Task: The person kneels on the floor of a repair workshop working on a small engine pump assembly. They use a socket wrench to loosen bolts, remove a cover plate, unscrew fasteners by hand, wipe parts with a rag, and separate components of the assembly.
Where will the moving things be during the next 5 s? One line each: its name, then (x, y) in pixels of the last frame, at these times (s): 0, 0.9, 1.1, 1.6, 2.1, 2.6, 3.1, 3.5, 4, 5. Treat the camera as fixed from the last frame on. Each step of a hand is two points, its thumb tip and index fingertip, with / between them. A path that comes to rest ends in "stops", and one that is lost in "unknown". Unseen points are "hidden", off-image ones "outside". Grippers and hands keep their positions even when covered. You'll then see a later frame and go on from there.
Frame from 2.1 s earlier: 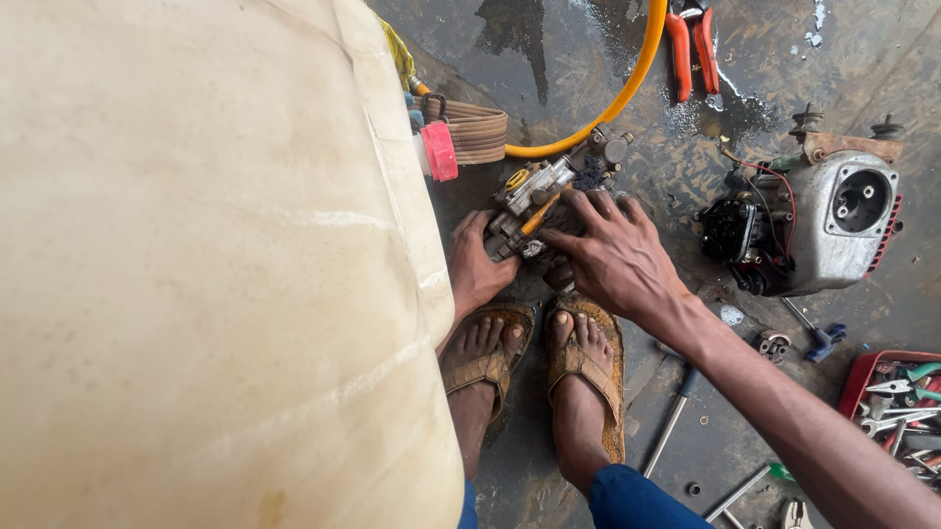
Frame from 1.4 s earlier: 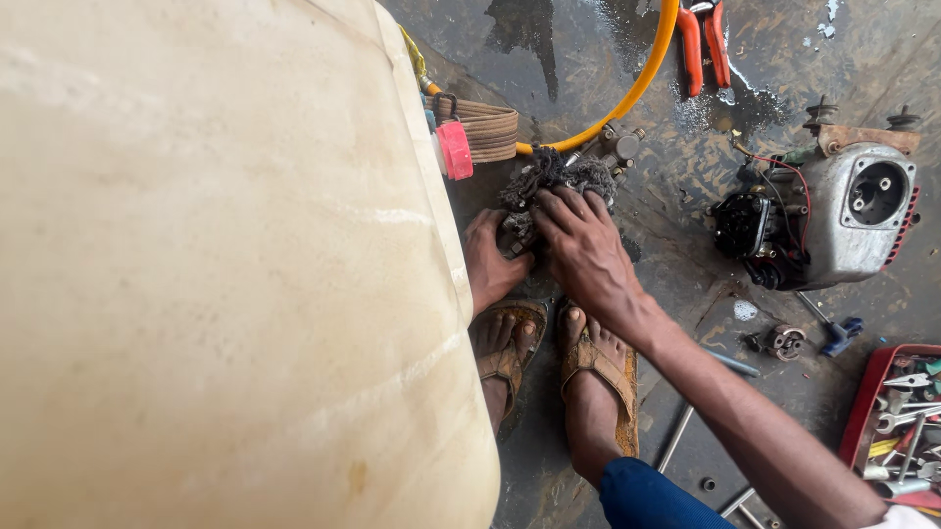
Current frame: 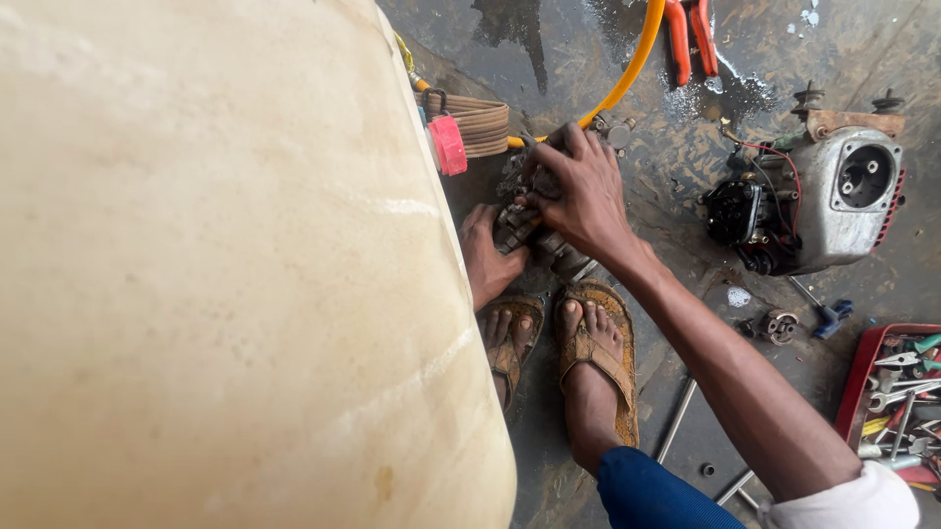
metal pump assembly with orange tube: (541, 213) (561, 183) (562, 189) (567, 185) (538, 202) (538, 202) (546, 202) (550, 185) (589, 101) (601, 87)
dark grey rag: (541, 176) hidden hidden hidden (627, 176) (621, 269) (550, 345) (531, 352) (476, 376) (582, 295)
left hand: (527, 241)/(507, 210) (543, 239)/(494, 172) (549, 236)/(502, 173) (537, 245)/(490, 184) (605, 235)/(625, 197) (619, 232)/(648, 206) (522, 284)/(564, 300) (504, 294)/(543, 310) (458, 320)/(491, 323) (574, 309)/(584, 291)
right hand: (525, 209)/(534, 175) (483, 194)/(483, 189) (486, 205)/(489, 202) (489, 189)/(486, 178) (620, 181)/(628, 172) (619, 274)/(611, 272) (589, 267)/(633, 208) (598, 236)/(623, 210) (634, 144)/(660, 105) (580, 332)/(586, 263)

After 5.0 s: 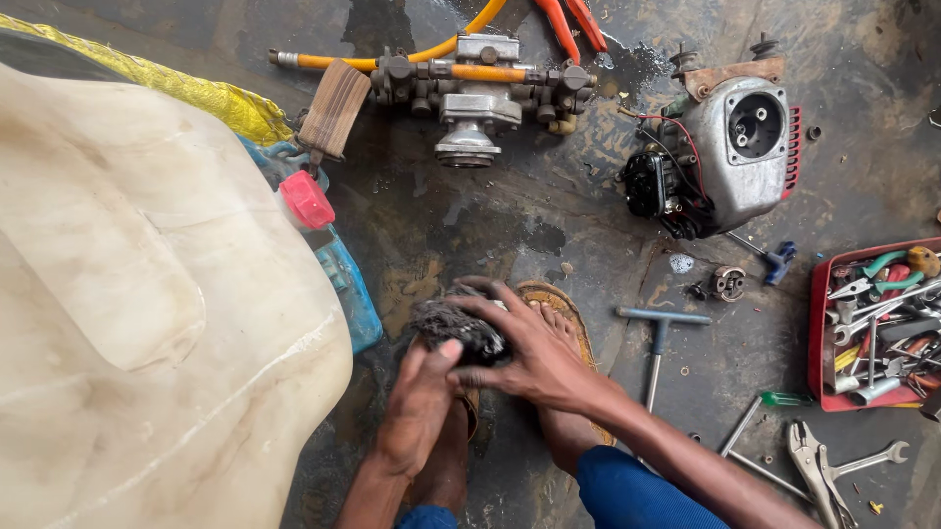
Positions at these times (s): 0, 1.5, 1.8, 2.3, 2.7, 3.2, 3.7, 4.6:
dark grey rag: (459, 328) (807, 223) (771, 266) (668, 294) (612, 327) (629, 288) (541, 325) (478, 329)
small silver engine with red grille: (720, 151) (725, 155) (678, 210) (557, 239) (519, 273) (521, 291) stops
left hand: (446, 347)/(467, 320) (685, 192)/(613, 152) (662, 172)/(647, 165) (511, 239)/(480, 235) (458, 277)/(439, 276) (447, 292)/(427, 287) (453, 298)/(428, 278) (438, 296)/(432, 290)
right hand: (460, 368)/(457, 293) (791, 144)/(768, 120) (755, 208)/(756, 165) (654, 234)/(641, 207) (596, 271)/(585, 246) (665, 235)/(644, 244) (590, 365)/(560, 337) (491, 375)/(458, 334)

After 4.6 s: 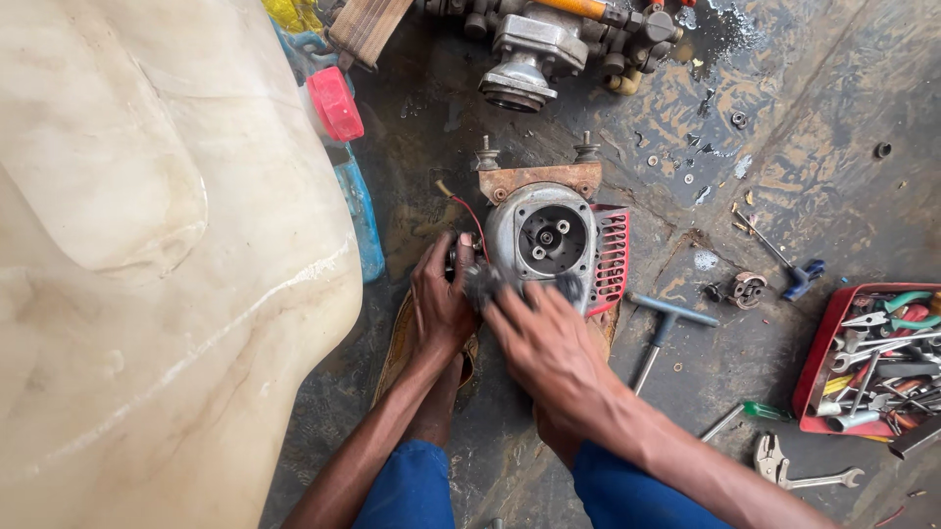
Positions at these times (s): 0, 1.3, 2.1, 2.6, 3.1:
dark grey rag: (507, 289) (526, 191) (684, 249) (684, 313) (651, 266)
left hand: (465, 244)/(457, 236) (474, 241)/(468, 237) (482, 243)/(477, 247) (484, 242)/(476, 234) (487, 240)/(483, 244)
right hand: (511, 341)/(485, 291) (531, 226)/(515, 185) (668, 238)/(673, 213) (672, 304)/(666, 281) (639, 307)/(630, 269)

